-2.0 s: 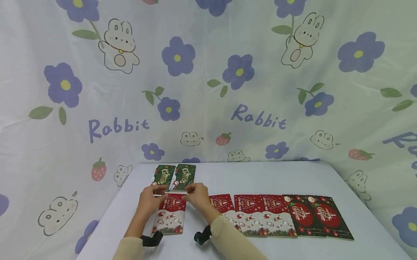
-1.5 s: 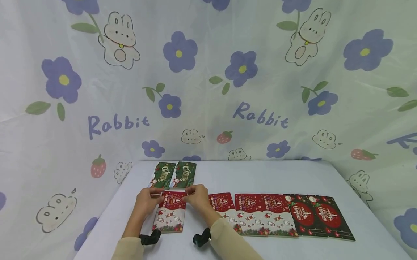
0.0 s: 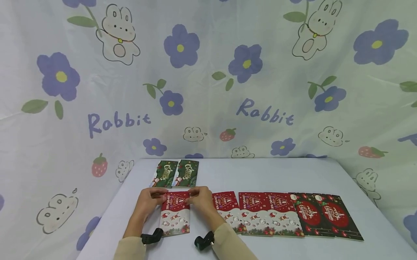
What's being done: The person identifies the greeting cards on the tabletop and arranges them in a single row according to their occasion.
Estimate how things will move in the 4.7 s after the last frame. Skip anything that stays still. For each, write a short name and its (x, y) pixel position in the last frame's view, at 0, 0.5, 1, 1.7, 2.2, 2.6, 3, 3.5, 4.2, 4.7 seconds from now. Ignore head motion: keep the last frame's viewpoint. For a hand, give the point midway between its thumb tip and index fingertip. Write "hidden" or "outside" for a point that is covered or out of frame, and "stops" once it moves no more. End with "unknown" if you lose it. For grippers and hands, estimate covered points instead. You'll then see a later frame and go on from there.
red and white Christmas card: (175, 212) (175, 212) (176, 211) (179, 205) (186, 199) (188, 196) (189, 195) (184, 188) stops
left hand: (158, 197) (159, 196) (159, 195) (162, 192) (166, 195) (169, 198) (170, 199) (165, 193) stops
right hand: (180, 198) (178, 197) (178, 196) (184, 191) (191, 186) (195, 184) (195, 183) (188, 187) (184, 192) (186, 192)

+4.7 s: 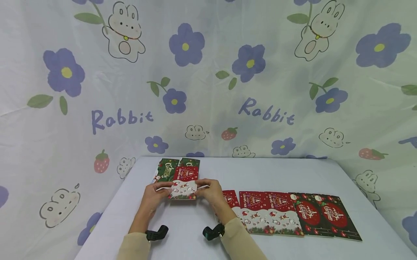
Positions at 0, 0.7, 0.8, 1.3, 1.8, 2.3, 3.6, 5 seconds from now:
red and white Christmas card: (185, 183) (193, 178) (196, 175) (206, 169) (210, 171) stops
left hand: (165, 189) (174, 183) (177, 181) (188, 174) (191, 176) (191, 177) (191, 177) (199, 178)
right hand: (187, 190) (196, 184) (199, 182) (209, 176) (212, 177) (211, 177) (212, 178) (215, 175)

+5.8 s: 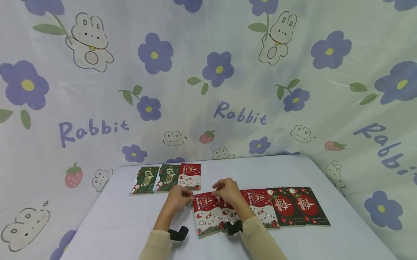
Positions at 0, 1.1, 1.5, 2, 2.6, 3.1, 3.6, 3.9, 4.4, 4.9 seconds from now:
red and white Christmas card: (208, 213) (208, 214) (207, 212) (210, 206) (219, 193) (219, 193) (212, 186) (208, 184) stops
left hand: (186, 198) (188, 197) (188, 195) (189, 190) (200, 197) (201, 197) (194, 191) (190, 189) stops
right hand: (206, 192) (207, 195) (208, 192) (211, 186) (225, 178) (225, 178) (218, 180) (213, 185) (211, 189) (211, 189)

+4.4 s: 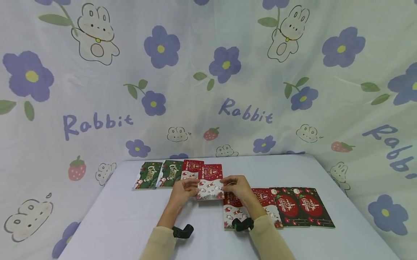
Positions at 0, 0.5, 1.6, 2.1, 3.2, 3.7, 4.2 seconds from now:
red and white Christmas card: (210, 181) (211, 181) (214, 169) (215, 173) stops
left hand: (192, 187) (193, 187) (196, 175) (198, 178) stops
right hand: (214, 187) (215, 187) (217, 173) (217, 176) stops

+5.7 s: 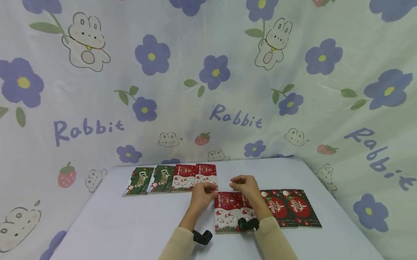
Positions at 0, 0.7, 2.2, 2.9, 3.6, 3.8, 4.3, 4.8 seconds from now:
red and white Christmas card: (228, 211) (228, 211) (228, 211) (229, 210) (230, 209) (230, 207) (235, 200) (237, 198)
left hand: (210, 191) (210, 195) (210, 197) (210, 196) (212, 195) (213, 194) (218, 197) (220, 200)
right hand: (224, 184) (233, 189) (232, 193) (231, 191) (230, 189) (231, 187) (239, 183) (242, 182)

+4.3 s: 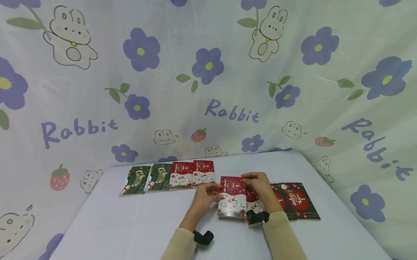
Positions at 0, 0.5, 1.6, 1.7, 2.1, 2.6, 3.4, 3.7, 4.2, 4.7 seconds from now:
red and white Christmas card: (233, 196) (235, 195) (224, 184) (223, 183) (221, 182) (220, 182) (222, 181) (223, 179) (225, 170) (226, 171)
left hand: (215, 194) (218, 197) (206, 188) (205, 188) (203, 187) (203, 187) (204, 187) (205, 183) (208, 174) (208, 175)
right hand: (236, 179) (240, 178) (230, 178) (229, 180) (225, 183) (224, 185) (226, 184) (227, 182) (228, 174) (229, 174)

